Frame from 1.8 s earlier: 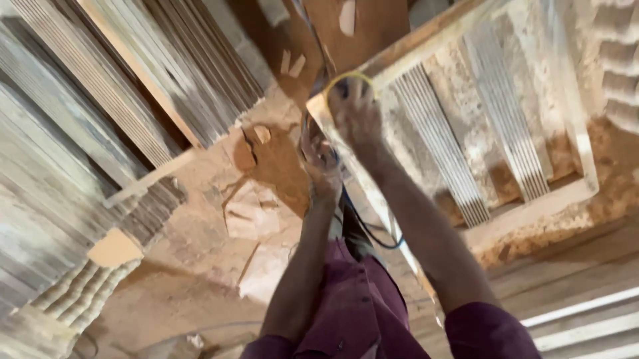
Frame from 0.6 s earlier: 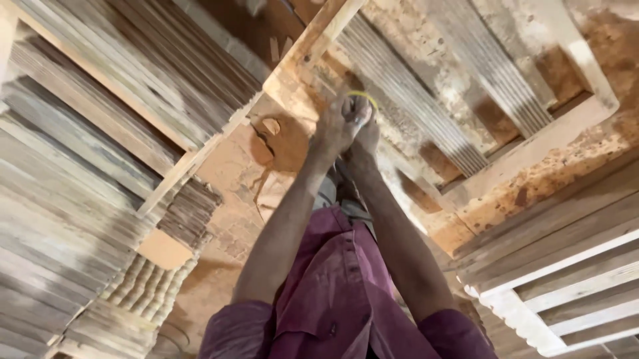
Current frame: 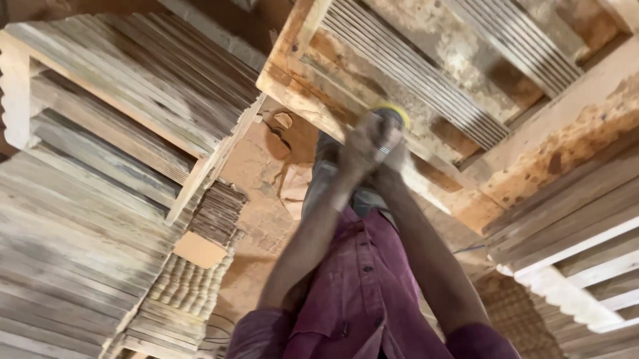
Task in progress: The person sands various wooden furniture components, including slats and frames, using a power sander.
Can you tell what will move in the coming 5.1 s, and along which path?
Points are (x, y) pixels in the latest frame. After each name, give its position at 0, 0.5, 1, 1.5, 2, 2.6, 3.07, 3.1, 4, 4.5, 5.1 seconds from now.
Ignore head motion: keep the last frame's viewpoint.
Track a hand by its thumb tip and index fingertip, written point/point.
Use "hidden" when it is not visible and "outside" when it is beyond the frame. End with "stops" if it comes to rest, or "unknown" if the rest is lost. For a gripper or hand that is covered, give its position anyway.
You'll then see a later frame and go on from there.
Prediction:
black and yellow power sander with blue hose: (387, 122) (416, 147) (447, 175) (496, 179) (499, 139) (392, 13) outside outside (529, 103) outside outside
slatted wooden frame with scalloped edge: (459, 50) (459, 50) (459, 50) (459, 50) (409, 49) (427, 21) (420, 50) (419, 54) (400, 38) (429, 17) (433, 23)
left hand: (396, 134)/(384, 126) (432, 156)/(409, 144) (479, 192)/(458, 173) (470, 191)/(470, 177) (291, 14)/outside (288, 6)/outside outside outside (297, 11)/outside (312, 2)/outside outside
right hand: (378, 130)/(385, 118) (394, 153)/(410, 139) (437, 174)/(446, 177) (500, 179)/(507, 182) (508, 138)/(514, 140) (387, 12)/(399, 3) outside outside (551, 95)/(558, 104) outside outside

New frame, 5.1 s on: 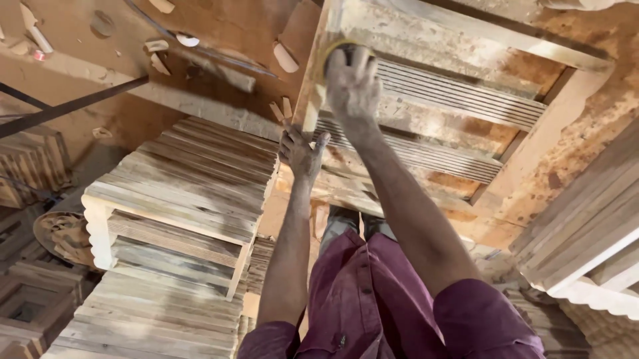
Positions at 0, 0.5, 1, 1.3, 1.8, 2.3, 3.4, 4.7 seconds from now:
black and yellow power sander with blue hose: (345, 60) (460, 96) (560, 120) (515, 209) (427, 279) (418, 165) (496, 122) (449, 141)
slatted wooden frame with scalloped edge: (434, 122) (419, 119) (427, 129) (439, 144) (445, 229) (508, 191) (532, 187) (517, 198)
left hand: (330, 135)/(282, 123) (325, 135)/(281, 124) (331, 143)/(286, 131) (383, 215)/(385, 204) (419, 283)/(417, 266) (516, 234)/(509, 196) (511, 234)/(498, 214) (497, 242)/(492, 218)
right hand: (334, 62)/(341, 57) (458, 94)/(470, 89) (573, 117)/(595, 112) (513, 212)/(540, 214) (424, 277)/(452, 279) (412, 165)/(431, 160) (491, 121)/(508, 118) (433, 139)/(453, 136)

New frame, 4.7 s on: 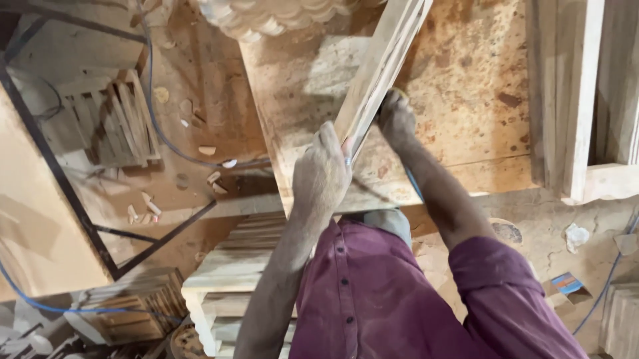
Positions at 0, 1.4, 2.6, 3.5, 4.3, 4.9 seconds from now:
black and yellow power sander with blue hose: (389, 105) (382, 183) (379, 120) (396, 101) (355, 192) (430, 78)
slatted wooden frame with scalloped edge: (369, 105) (418, 115) (395, 68) (391, 107) (378, 152) (403, 118)
left hand: (351, 143)/(328, 129) (392, 160)/(369, 150) (375, 130)/(352, 121) (380, 129)/(359, 118) (371, 149)/(352, 144) (379, 160)/(357, 154)
right hand: (374, 113)/(390, 100) (360, 179)/(370, 156) (371, 117)/(391, 97) (376, 113)/(402, 91) (358, 204)/(363, 193) (424, 92)/(457, 75)

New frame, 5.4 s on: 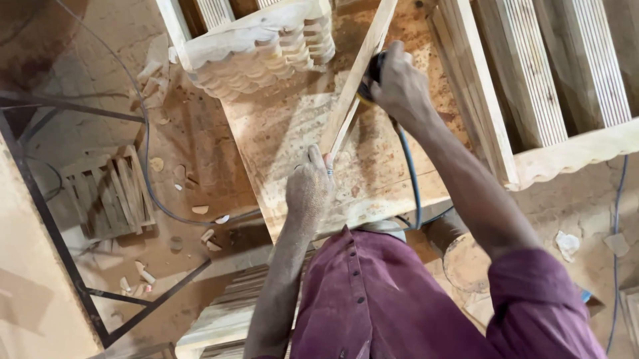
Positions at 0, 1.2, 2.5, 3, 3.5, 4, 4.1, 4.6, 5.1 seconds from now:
black and yellow power sander with blue hose: (376, 76) (351, 128) (328, 222) (380, 124) (453, 68) outside outside (393, 9) (371, 77)
slatted wooden frame with scalloped edge: (347, 110) (342, 112) (339, 166) (360, 133) (361, 123) (359, 129) (357, 123) (354, 123) (355, 134)
left hand: (330, 155)/(314, 155) (333, 148)/(320, 149) (334, 160)/(334, 143) (348, 185)/(333, 150) (342, 178)/(327, 156) (363, 159)/(339, 165) (365, 157)/(340, 163) stops
right hand: (369, 77)/(393, 55) (339, 128)/(363, 107) (328, 231)/(334, 208) (379, 136)/(394, 119) (444, 88)/(479, 56) outside outside outside (361, 52)/(368, 40)

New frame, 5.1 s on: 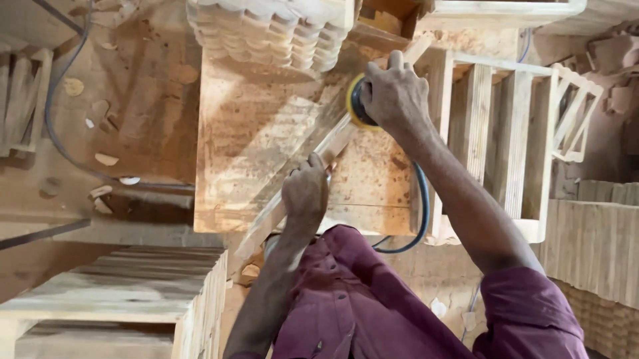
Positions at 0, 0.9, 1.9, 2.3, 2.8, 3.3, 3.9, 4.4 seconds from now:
black and yellow power sander with blue hose: (366, 102) (348, 122) (205, 183) (163, 223) (171, 218) (292, 112) (254, 156) (402, 20)
slatted wooden frame with scalloped edge: (334, 145) (311, 167) (282, 139) (281, 141) (299, 120) (265, 147) (282, 125) (288, 159)
left hand: (332, 165)/(315, 163) (272, 236)/(257, 223) (218, 204)/(206, 189) (226, 200)/(204, 180) (229, 197)/(220, 179) (219, 213)/(204, 196) (225, 217)/(210, 196) (253, 230)/(237, 232)
right hand: (368, 80)/(375, 74) (349, 109)/(350, 93) (192, 176)/(190, 167) (157, 223)/(153, 210) (176, 217)/(170, 209) (286, 103)/(288, 94) (253, 162)/(252, 151) (382, 12)/(381, 4)

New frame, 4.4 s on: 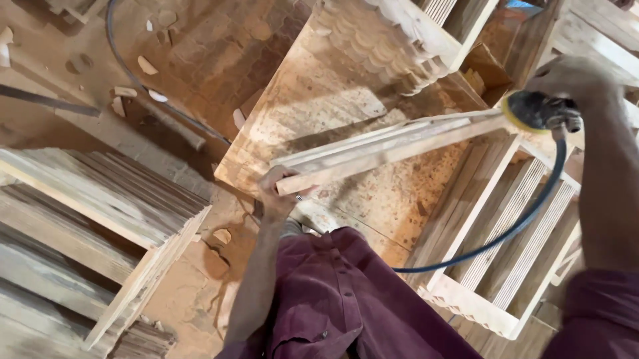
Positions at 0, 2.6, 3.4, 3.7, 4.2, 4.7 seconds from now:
black and yellow power sander with blue hose: (536, 111) hidden (366, 179) (399, 183) (382, 183) (383, 181)
slatted wooden frame with scalloped edge: (389, 148) hidden (412, 170) (420, 161) (422, 159) (435, 159)
left hand: (313, 183)/(301, 175) (311, 139)/(290, 111) (373, 172)/(360, 149) (375, 164)/(363, 147) (381, 158)/(366, 143) (398, 156)/(381, 141)
right hand: (527, 93)/(528, 88) (351, 125)/(365, 117) (360, 182)/(380, 181) (410, 176)/(405, 171) (389, 179)/(400, 176) (376, 175)/(389, 181)

